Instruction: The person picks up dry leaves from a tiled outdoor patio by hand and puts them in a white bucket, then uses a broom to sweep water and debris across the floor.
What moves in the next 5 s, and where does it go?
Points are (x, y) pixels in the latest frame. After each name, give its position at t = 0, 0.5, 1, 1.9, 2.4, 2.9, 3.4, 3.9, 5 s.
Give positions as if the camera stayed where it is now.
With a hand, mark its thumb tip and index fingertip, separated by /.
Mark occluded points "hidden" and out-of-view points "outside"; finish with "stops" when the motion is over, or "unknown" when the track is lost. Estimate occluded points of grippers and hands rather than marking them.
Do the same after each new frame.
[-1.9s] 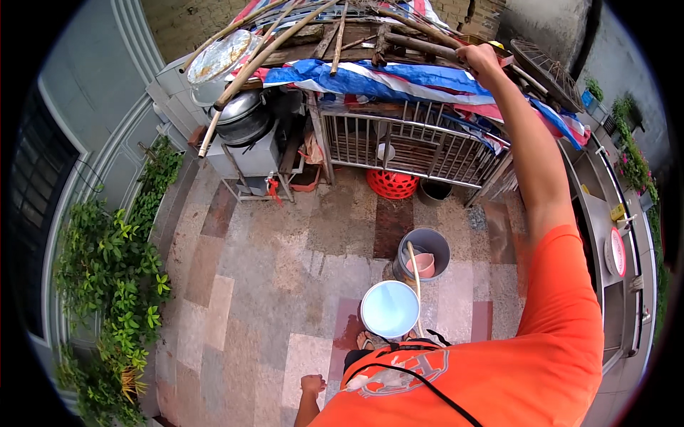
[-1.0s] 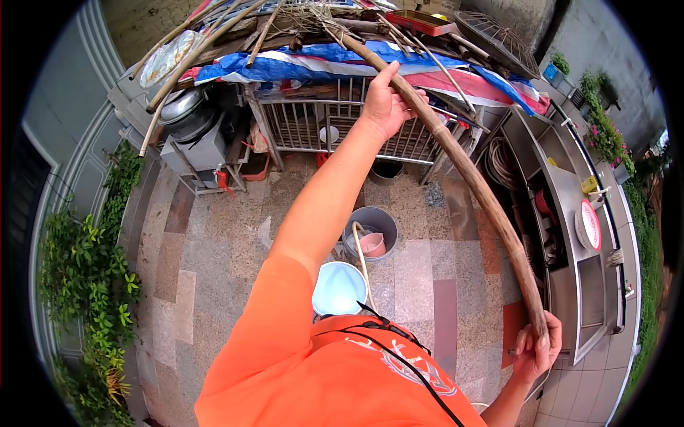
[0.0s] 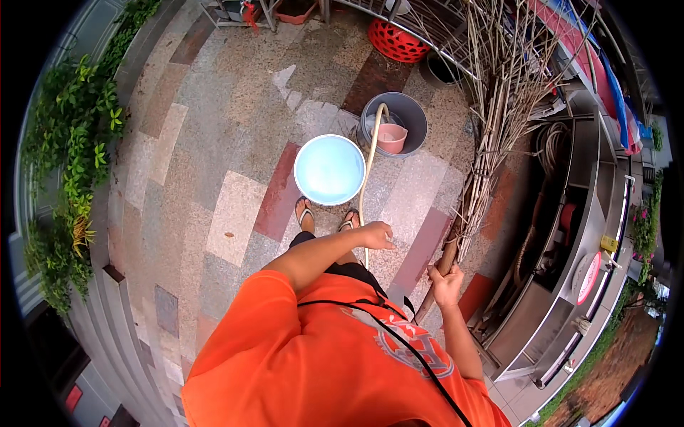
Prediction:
twig broom with wooden handle: (462, 219) (426, 237) (434, 227) (370, 163) (288, 181) (225, 202) (176, 173) (178, 162) (119, 314)
white plastic bucket: (329, 170) (329, 170) (334, 172) (283, 212) (259, 260) (267, 277) (254, 284) (251, 284) hidden
left hand: (387, 248)/(384, 239) (325, 217)/(317, 222) (315, 197)/(311, 196) (270, 241)/(268, 239) (265, 290)/(266, 287) (286, 298)/(287, 296) (279, 285)/(284, 288) (265, 279)/(269, 279) (206, 341)/(208, 338)
right hand: (430, 267)/(434, 268) (412, 281)/(417, 283) (417, 270)/(421, 270) (392, 215)/(396, 212) (323, 199)/(324, 192) (230, 189)/(225, 180) (185, 170)/(186, 159) (182, 164)/(183, 150) (114, 297)/(113, 292)

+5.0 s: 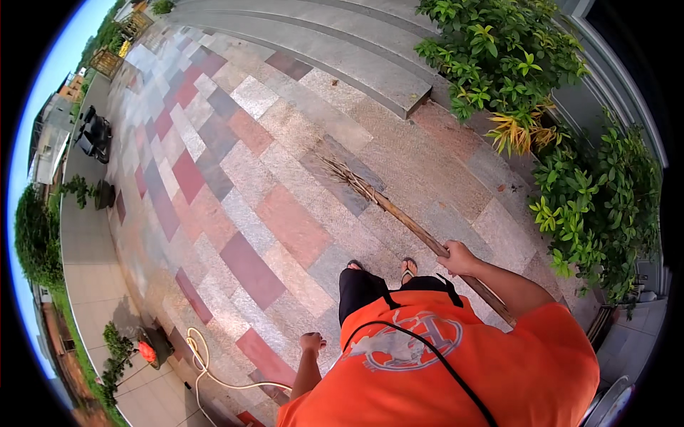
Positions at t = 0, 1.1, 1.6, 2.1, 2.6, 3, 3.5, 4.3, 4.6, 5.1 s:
twig broom with wooden handle: (404, 219) (327, 129) (354, 197) (335, 148) (338, 252) (398, 313) (304, 339) (394, 390) (372, 409) (362, 410)
left hand: (319, 332)/(321, 332) (239, 212)/(239, 216) (244, 155)/(245, 159) (255, 154)/(253, 157) (266, 174)/(264, 176) (280, 166)/(280, 165) (316, 249)/(315, 247) (349, 306)/(349, 302) (337, 333)/(333, 331) (335, 352)/(339, 346)
right hand: (440, 262)/(445, 263) (324, 160)/(334, 151) (294, 272)/(315, 264) (310, 204)/(326, 197) (290, 302)/(308, 300) (347, 338)/(365, 336) (225, 349)/(239, 354) (318, 405)/(329, 408) (304, 421)/(312, 423) (297, 425)/(303, 426)

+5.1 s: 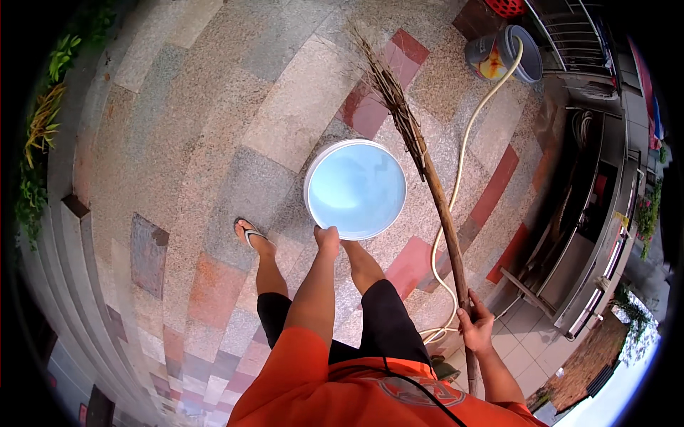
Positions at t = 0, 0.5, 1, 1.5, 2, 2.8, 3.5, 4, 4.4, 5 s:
twig broom with wooden handle: (431, 176) (403, 173) (300, 136) (141, 230) (118, 209) (174, 38) (150, 102) (298, 60) (195, 64) (124, 116)
white plastic bucket: (355, 189) (327, 202) (222, 235) (178, 256) (153, 258) (137, 184) (131, 182) (131, 167) (140, 161) (119, 150)
left hand: (335, 229)/(328, 221) (296, 216)/(295, 211) (210, 253)/(212, 246) (198, 288)/(198, 282) (170, 280)/(177, 279) (145, 198)/(153, 211) (133, 220)/(141, 221) (128, 207)/(134, 207) (132, 206)/(137, 198) (132, 108)/(137, 114)
right hand: (459, 311)/(468, 293) (440, 325)/(453, 305) (391, 311)/(405, 283) (188, 272)/(173, 247) (139, 179)/(133, 175) (202, 65)/(203, 46) (190, 104)/(185, 93) (311, 152)/(325, 133) (221, 172)/(230, 140) (129, 144)/(139, 122)

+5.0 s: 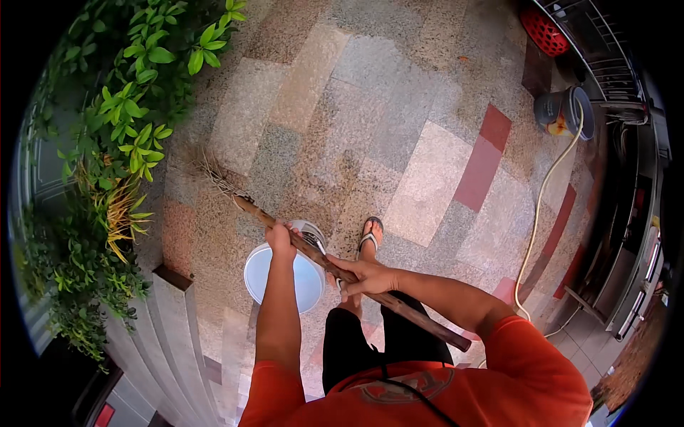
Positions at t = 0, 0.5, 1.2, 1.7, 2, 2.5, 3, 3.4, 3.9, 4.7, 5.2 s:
twig broom with wooden handle: (289, 235) (402, 137) (420, 137) (434, 48) (404, 40) (429, 2) outside hidden hidden hidden outside
left hand: (280, 215)/(285, 219) (409, 156)/(391, 145) (422, 170)/(408, 157) (445, 94)/(422, 77) (420, 87)/(387, 75) (496, 66)/(452, 41) outside unknown
right hand: (345, 283)/(333, 253) (431, 283)/(437, 254) (471, 334)/(479, 304) (521, 296)/(523, 260) (520, 194)/(510, 164) (613, 193)/(599, 169) outside unknown

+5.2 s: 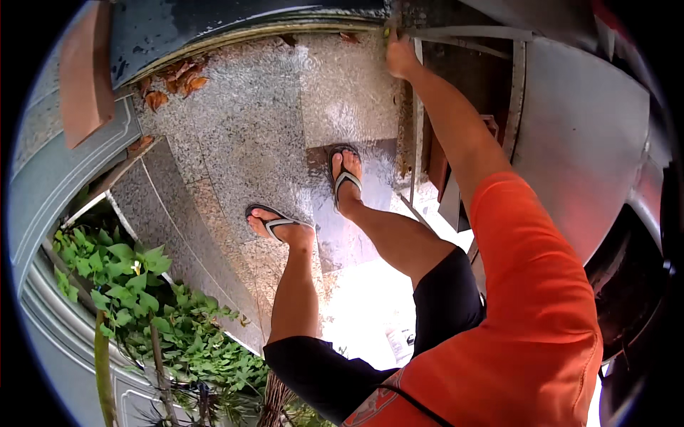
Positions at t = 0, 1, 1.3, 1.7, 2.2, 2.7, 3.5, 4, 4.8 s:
twig broom with wooden handle: (274, 406) (267, 418) (270, 420) (274, 406) (283, 404) (281, 400) (286, 399) (278, 393) (281, 405)
bunch of dry brown leaves: (177, 80) (177, 80) (177, 80) (177, 80) (178, 79) (185, 87) (185, 87) (185, 87) (174, 116)
left hand: (233, 277)/(239, 275) (264, 218)/(265, 220) (259, 214)/(260, 216) (254, 213)/(256, 216) (261, 212)/(262, 215) (254, 216)/(260, 217) (258, 217)/(261, 219) stops
right hand: (391, 54)/(393, 28) (334, 58)/(344, 35) (292, 57)/(303, 45) (215, 92)/(212, 74) (169, 105)/(150, 103) (150, 144)/(139, 152) (160, 128)/(155, 129) (168, 132)/(171, 131) (205, 100)/(199, 78)

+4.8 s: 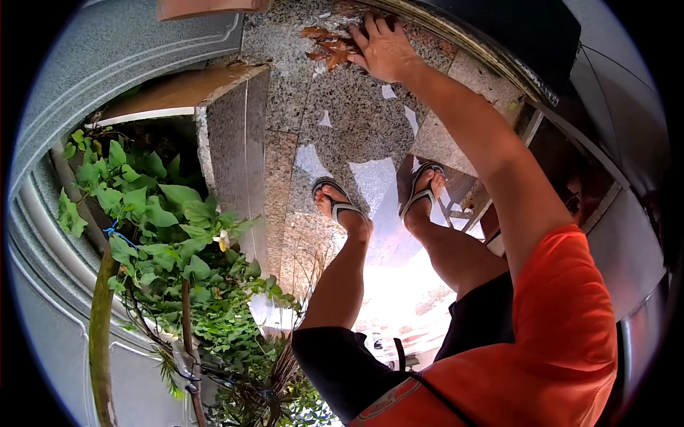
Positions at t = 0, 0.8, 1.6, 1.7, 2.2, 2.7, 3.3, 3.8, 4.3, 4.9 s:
twig broom with wooden handle: (278, 382) (271, 390) (269, 394) (270, 397) (268, 398) (269, 388) (279, 390) (244, 398) (223, 401) outside
bunch of dry brown leaves: (336, 47) (394, 81) (346, 62) (336, 56) (348, 78) (392, 51) (380, 102) (462, 408) outside outside
left hand: (329, 187)/(325, 188) (329, 186)/(323, 185) (328, 188)/(319, 189) (329, 187)/(318, 188) (352, 200)/(336, 187) (354, 205)/(338, 192) (316, 235)/(308, 228) (218, 411)/(217, 400) (209, 411)/(206, 395) outside
right hand: (351, 47)/(355, 20) (411, 68)/(437, 61) (361, 58)/(353, 47) (343, 37)/(329, 26) (332, 98)/(322, 72) (382, 47)/(377, 38) (356, 90)/(354, 87) (414, 317)/(405, 301) outside (459, 420)/(455, 416)

